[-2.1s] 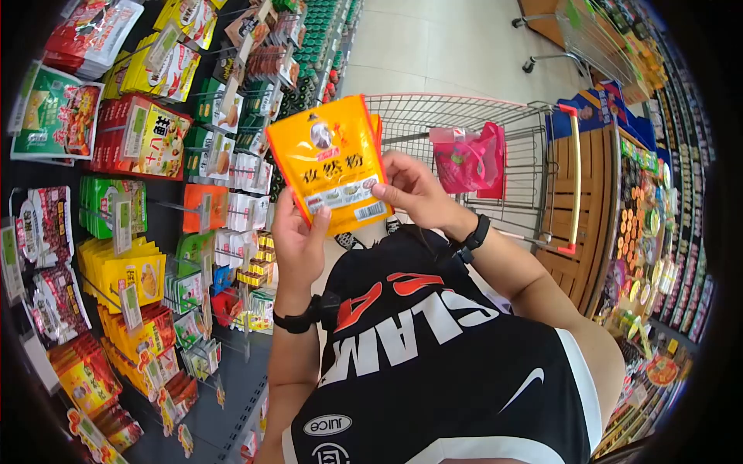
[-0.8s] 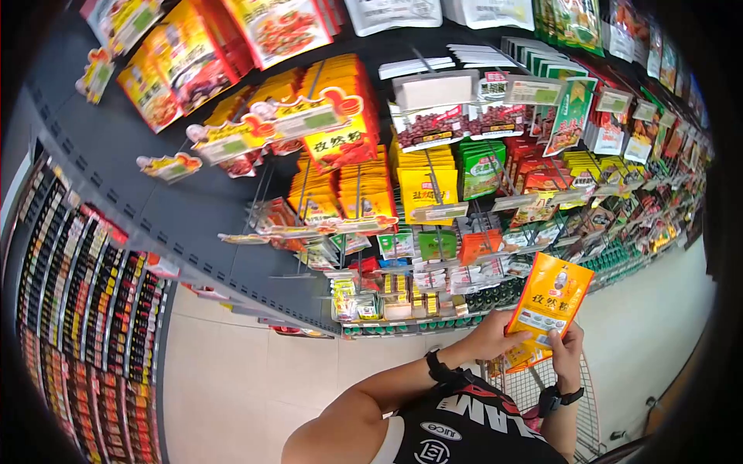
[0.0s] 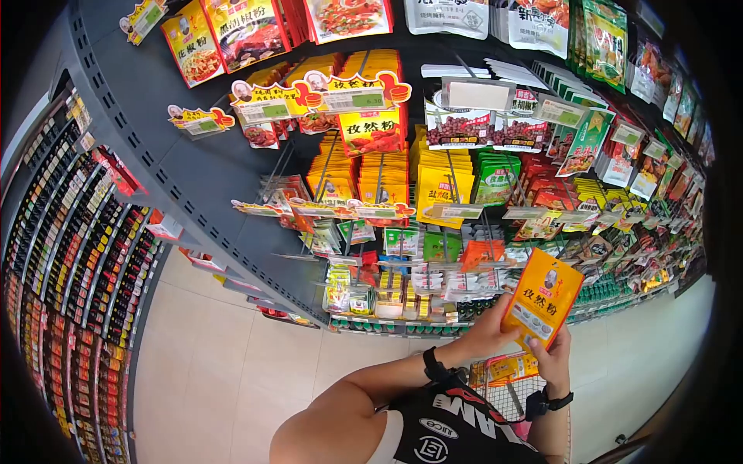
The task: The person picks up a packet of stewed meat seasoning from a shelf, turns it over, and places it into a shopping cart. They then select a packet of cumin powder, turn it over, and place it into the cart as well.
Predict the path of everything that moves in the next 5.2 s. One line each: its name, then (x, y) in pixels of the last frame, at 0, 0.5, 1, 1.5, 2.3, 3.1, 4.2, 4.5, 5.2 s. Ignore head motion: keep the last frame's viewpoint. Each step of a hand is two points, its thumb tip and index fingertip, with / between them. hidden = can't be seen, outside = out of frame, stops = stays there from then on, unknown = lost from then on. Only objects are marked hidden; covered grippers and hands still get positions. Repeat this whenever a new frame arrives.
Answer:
yellow cumin powder packet: (542, 299) (543, 281) (534, 286) (556, 318) (569, 379) (491, 402) (484, 397) stops
left hand: (520, 327)/(521, 300) (534, 328)/(543, 286) (528, 305)/(534, 299) (539, 339)/(544, 335) (538, 398)/(565, 378) (517, 412)/(520, 405) (409, 386)/(411, 383) (342, 358)/(342, 354) (287, 344)/(287, 341)
right hand: (532, 340)/(540, 314) (542, 323)/(542, 303) (546, 321)/(565, 312) (548, 348)/(543, 361) (555, 395)/(558, 389) (488, 410)/(486, 407) (533, 347)/(526, 346) (414, 206)/(423, 189) (380, 142)/(409, 131)

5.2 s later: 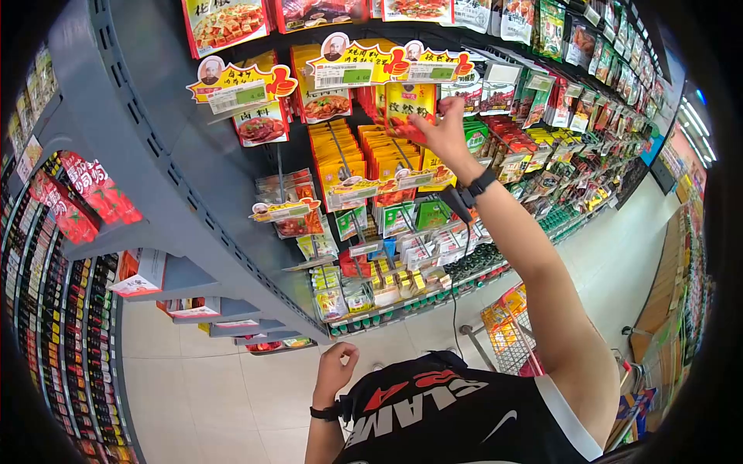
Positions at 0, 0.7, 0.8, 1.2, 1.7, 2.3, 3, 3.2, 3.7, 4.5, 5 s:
yellow cumin powder packet: (410, 107) (423, 285) (411, 310) (429, 307) (463, 291) (482, 277) (460, 274) (455, 274) (463, 276) (544, 282) (543, 332)
left hand: (358, 352)/(354, 350) (420, 323)/(421, 313) (425, 336)/(430, 310) (428, 327)/(419, 298) (466, 311)/(461, 301) (467, 305)/(467, 308) (450, 296)/(451, 297) (445, 297)/(444, 296) (424, 299)/(421, 293) (522, 289)/(516, 280) (545, 317)/(543, 315)
right hand: (414, 115)/(437, 104) (445, 294)/(433, 287) (425, 326)/(419, 312) (448, 293)/(434, 292) (476, 319)/(470, 312) (492, 307)/(481, 316) (462, 318)/(454, 314) (458, 319)/(450, 313) (487, 287)/(478, 296) (563, 295)/(556, 294) (542, 339)/(539, 340)

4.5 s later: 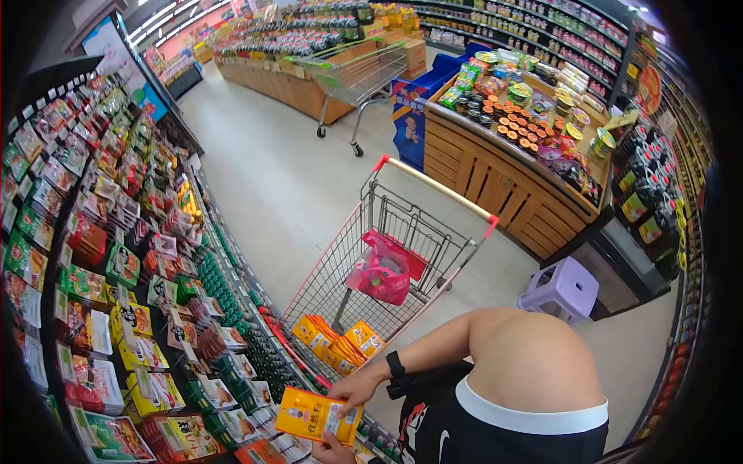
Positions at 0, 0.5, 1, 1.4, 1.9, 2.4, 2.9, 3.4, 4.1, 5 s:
yellow cumin powder packet: (318, 416) (360, 314) (365, 339) (366, 339) (362, 338) hidden hidden hidden hidden (358, 333)
left hand: (333, 431)/(323, 430) (355, 382)/(350, 378) (361, 378)/(356, 376) (366, 380)/(361, 381) (363, 394)/(353, 394) outside outside outside outside outside
right hand: (337, 419)/(334, 414) (362, 311)/(362, 312) (364, 336)/(370, 336) (370, 344)/(373, 342) (364, 334)/(368, 331) (312, 405)/(315, 399) unknown

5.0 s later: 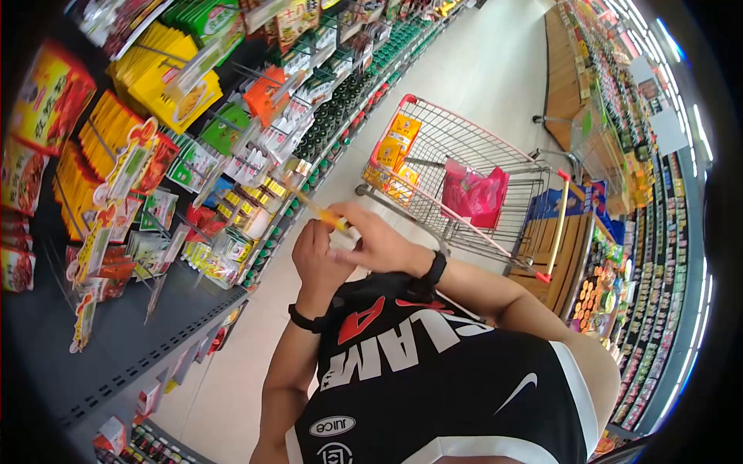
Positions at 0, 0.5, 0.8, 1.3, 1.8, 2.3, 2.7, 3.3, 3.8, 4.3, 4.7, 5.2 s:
yellow cumin powder packet: (319, 211) (427, 151) (452, 134) (470, 121) (433, 137) (403, 145) (392, 160) (405, 169) (379, 184) (314, 191) (320, 165) (394, 135)
left hand: (356, 240)/(335, 224) (434, 190)/(424, 192) (461, 167)/(451, 175) (474, 159)/(464, 161) (431, 180)/(429, 172) (414, 187)/(411, 171) (407, 191)/(401, 171) (411, 196)/(410, 180) (374, 202)/(371, 195) (309, 208)/(307, 189) (329, 189)/(331, 183) (386, 148)/(378, 139)
right hand: (334, 251)/(329, 215) (448, 175)/(433, 168) (480, 166)/(465, 163) (494, 161)/(481, 156) (457, 178)/(443, 170) (431, 175)/(418, 176) (426, 182)/(421, 186) (425, 178)/(413, 181) (411, 193)/(384, 200) (341, 218)/(340, 220) (350, 201)/(347, 179) (422, 150)/(411, 147)

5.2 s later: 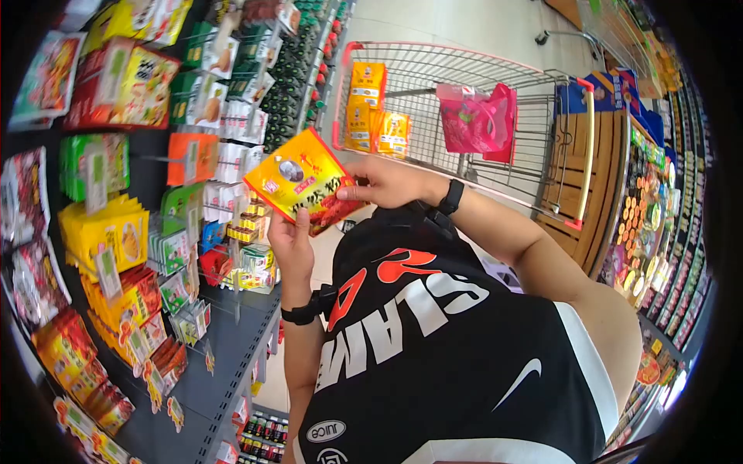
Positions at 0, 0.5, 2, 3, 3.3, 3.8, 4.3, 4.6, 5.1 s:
yellow cumin powder packet: (305, 183) (428, 103) (396, 110) (393, 135) (394, 133) (390, 139) stops
left hand: (301, 209)/(293, 191) (370, 156)/(373, 157) (361, 170)/(367, 177) (372, 165)/(376, 172) (383, 180)/(378, 177) (331, 274)/(326, 262) (281, 352)/(277, 349) (275, 375)/(278, 375) (270, 380)/(273, 380)
right hand: (341, 198)/(332, 187) (430, 114)/(428, 117) (398, 119)/(416, 115) (402, 143)/(405, 145) (405, 141)/(406, 142) (361, 132)/(359, 138) (124, 377)/(118, 367) (86, 358)/(58, 325) (81, 357)/(66, 330)

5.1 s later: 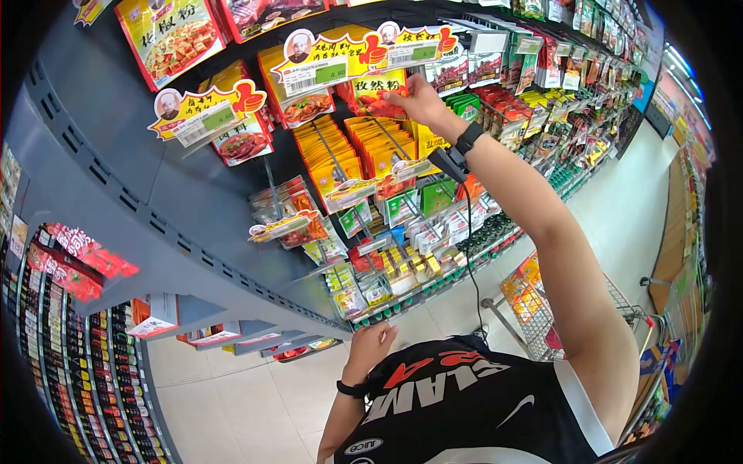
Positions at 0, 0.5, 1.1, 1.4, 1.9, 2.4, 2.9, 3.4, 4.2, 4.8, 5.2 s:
yellow cumin powder packet: (378, 92) (415, 108) (456, 220) (435, 271) (431, 280) (432, 265) (436, 262) (440, 262) (435, 267) (454, 258) (492, 248)
left hand: (397, 329)/(388, 336) (409, 324)/(399, 329) (423, 304)/(415, 313) (429, 298)/(424, 283) (444, 299)/(428, 270) (433, 285)/(420, 268) (428, 291)/(430, 295) (433, 293)/(432, 297) (439, 302)/(439, 293) (452, 292)/(442, 277) (494, 299)/(495, 271)
right hand: (385, 96)/(406, 86) (424, 119)/(421, 100) (482, 230)/(469, 213) (459, 272)/(447, 258) (436, 295)/(429, 292) (448, 289)/(440, 284) (454, 279)/(445, 276) (451, 296)/(444, 289) (448, 300)/(441, 290) (465, 288)/(462, 282) (509, 300)/(508, 289)

